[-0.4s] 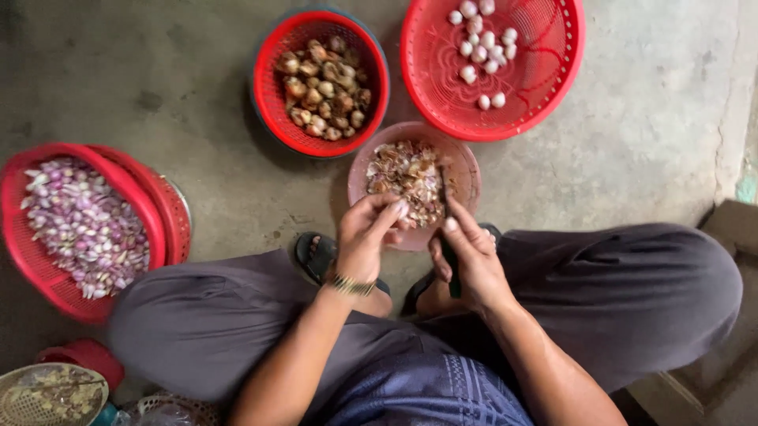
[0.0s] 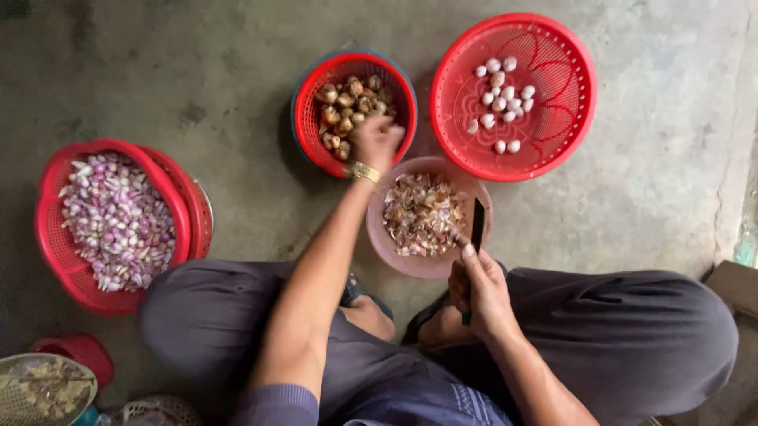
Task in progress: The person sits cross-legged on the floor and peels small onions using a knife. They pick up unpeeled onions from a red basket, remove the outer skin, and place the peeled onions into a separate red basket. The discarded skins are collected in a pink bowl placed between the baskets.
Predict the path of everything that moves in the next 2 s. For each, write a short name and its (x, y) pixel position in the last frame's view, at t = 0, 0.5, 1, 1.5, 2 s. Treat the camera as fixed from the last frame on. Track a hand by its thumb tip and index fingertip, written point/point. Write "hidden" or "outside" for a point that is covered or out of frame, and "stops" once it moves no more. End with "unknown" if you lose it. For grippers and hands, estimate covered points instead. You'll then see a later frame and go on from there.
black-bladed knife with green handle: (474, 254) (468, 240) (447, 249) (434, 275) (426, 298)
small unpeeled brown onion: hidden hidden hidden (439, 156) (454, 164)
left hand: (399, 128)/(390, 119) (347, 130)/(346, 111) (374, 121)/(373, 110) (433, 167)/(445, 136) (459, 182)/(463, 148)
right hand: (470, 248)/(452, 238) (442, 258)/(435, 253) (430, 248)/(431, 230) (428, 271)/(435, 242) (419, 294)/(430, 269)

